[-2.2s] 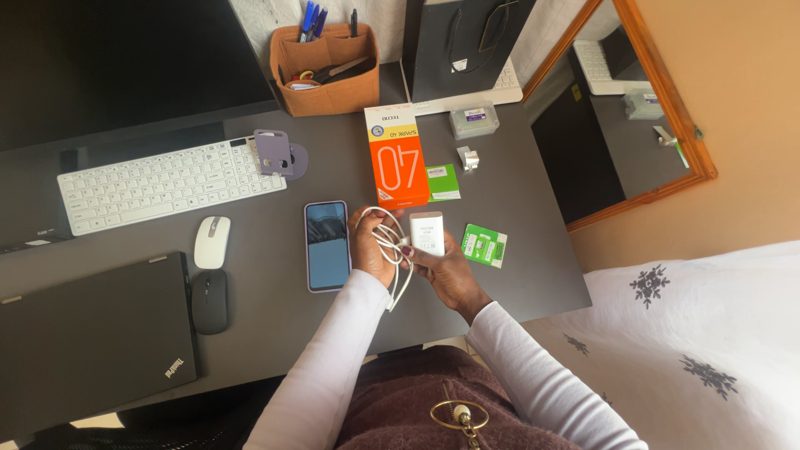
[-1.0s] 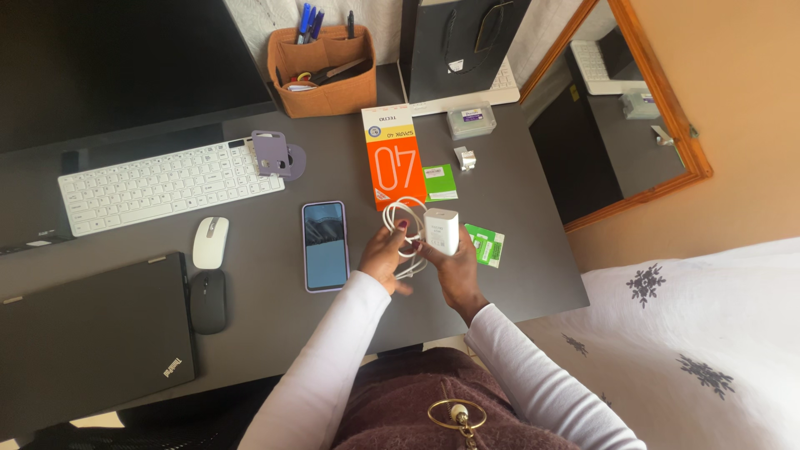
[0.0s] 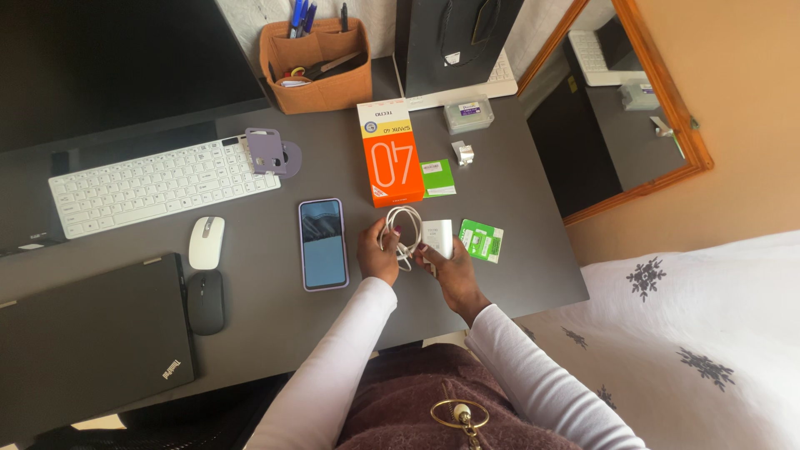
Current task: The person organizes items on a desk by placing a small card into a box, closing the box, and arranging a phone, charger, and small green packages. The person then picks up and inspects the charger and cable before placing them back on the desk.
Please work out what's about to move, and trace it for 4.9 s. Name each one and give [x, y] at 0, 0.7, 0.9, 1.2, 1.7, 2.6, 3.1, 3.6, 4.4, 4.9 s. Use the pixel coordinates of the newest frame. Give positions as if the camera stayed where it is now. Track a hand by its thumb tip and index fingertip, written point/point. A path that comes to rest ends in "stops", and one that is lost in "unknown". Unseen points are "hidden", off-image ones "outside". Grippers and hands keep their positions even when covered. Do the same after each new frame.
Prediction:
white charger plug: [436, 239] [442, 235] [450, 229] [455, 222] [439, 218] [423, 224] stops
coiled white cable: [402, 234] [406, 230] [410, 234] [414, 239] [415, 242] [413, 243] [407, 248] [396, 253] stops
green YNC packet: [480, 241] [480, 241] [480, 241] [480, 241] [480, 241] [480, 241] [480, 241] [475, 240] [459, 221] [452, 215]
left hand: [396, 232]/[386, 222] [401, 229]/[378, 215] [412, 238]/[389, 226] [414, 244]/[406, 234] [416, 250]/[410, 236] [410, 255]/[404, 243] [396, 246]/[389, 235] [354, 260]/[309, 235] [355, 268]/[318, 239] [364, 273]/[326, 240]
right hand: [422, 246]/[427, 240] [433, 245]/[438, 238] [442, 233]/[451, 228] [450, 227]/[458, 216] [435, 236]/[445, 218] [428, 240]/[438, 223] [429, 240]/[446, 220] [479, 254]/[482, 233] [461, 249]/[461, 223] [454, 245]/[455, 220]

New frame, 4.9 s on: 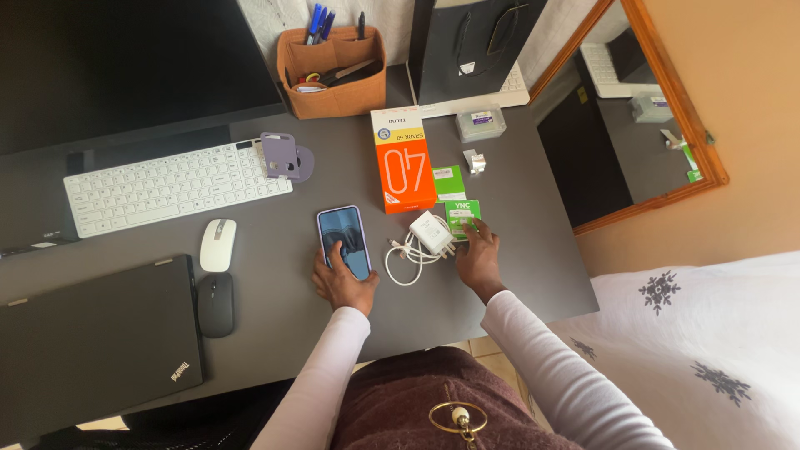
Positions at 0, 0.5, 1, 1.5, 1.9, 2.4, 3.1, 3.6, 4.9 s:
smartphone in purple case: [344, 247] [364, 252] [369, 255] [380, 255] [387, 253] [398, 252] [404, 252] stops
green YNC packet: [464, 220] [461, 219] [459, 216] [464, 213] [466, 212] [471, 209] stops
left hand: [374, 276]/[337, 242] [392, 281]/[356, 244] [398, 285]/[363, 249] [406, 286]/[375, 250] [415, 286]/[384, 249] [424, 288]/[393, 248] [416, 259]/[378, 227] [397, 228]/[377, 188] [397, 236]/[370, 198]
right hand: [464, 250]/[466, 225] [466, 249]/[464, 225] [462, 249]/[464, 225] [472, 247]/[465, 224] [474, 247]/[465, 222] [479, 248]/[473, 221] [482, 234]/[476, 207] [433, 205]/[436, 178] [426, 212]/[423, 185]

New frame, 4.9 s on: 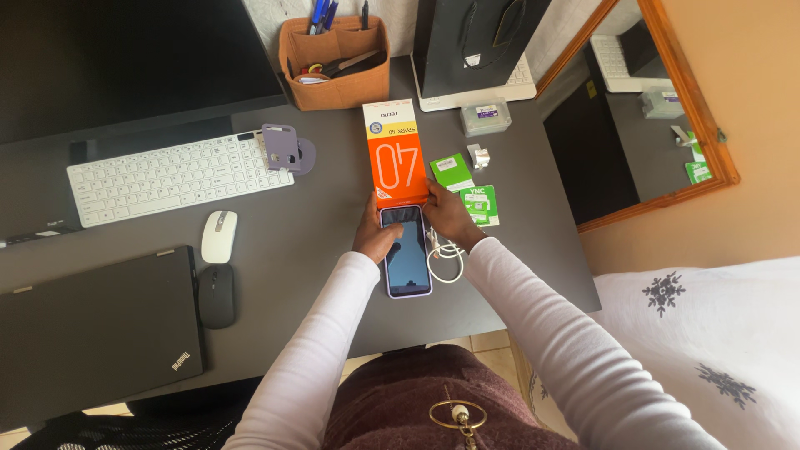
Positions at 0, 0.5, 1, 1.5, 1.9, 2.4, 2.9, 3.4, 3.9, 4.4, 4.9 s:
green YNC packet: [479, 206] [479, 206] [476, 198] [471, 192] [463, 190] [467, 192] [454, 184] [441, 184] [439, 185] [448, 204] [448, 204]
left hand: [398, 230]/[372, 192] [400, 232]/[367, 192] [402, 233]/[370, 191] [402, 232]/[371, 190] [403, 231]/[368, 189] [403, 237]/[386, 192] [404, 238]/[381, 192] [403, 237]/[381, 190] [403, 238]/[379, 192] [401, 246]/[372, 197] [401, 258]/[371, 215]
right hand: [428, 206]/[426, 179] [453, 198]/[457, 175] [469, 205]/[478, 183] [460, 196]/[467, 186] [465, 200]/[464, 181] [486, 213]/[469, 196] [468, 208]/[455, 186] [453, 205]/[448, 188] [450, 205]/[443, 189] [445, 215]/[447, 192] [434, 253]/[444, 208]

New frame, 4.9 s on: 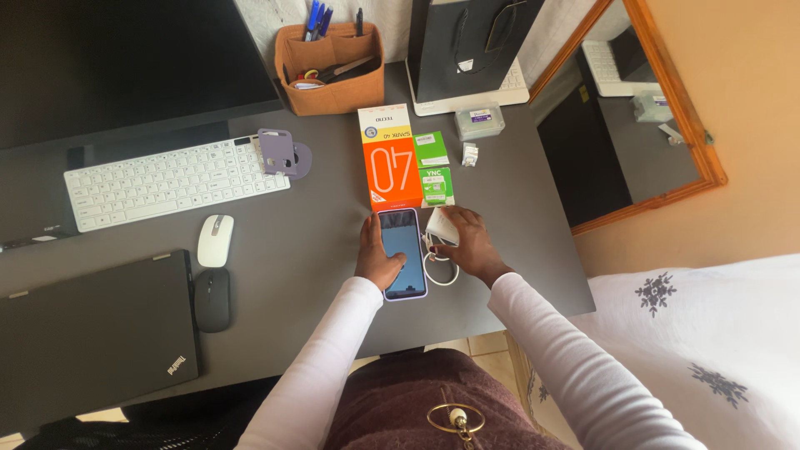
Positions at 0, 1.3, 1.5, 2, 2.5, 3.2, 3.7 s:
white charger plug: [442, 226] [461, 285] [485, 347] stops
left hand: [401, 256]/[371, 213] [398, 291]/[374, 248] [403, 317]/[378, 272] [407, 371]/[387, 328] [411, 393]/[389, 348] [421, 406]/[398, 362] [416, 407]/[391, 363]
right hand: [434, 251]/[444, 206] [449, 282]/[458, 251] [455, 308]/[463, 277] [476, 366]/[477, 338] [472, 384]/[472, 355] [481, 401]/[484, 371] [494, 397]/[499, 367]

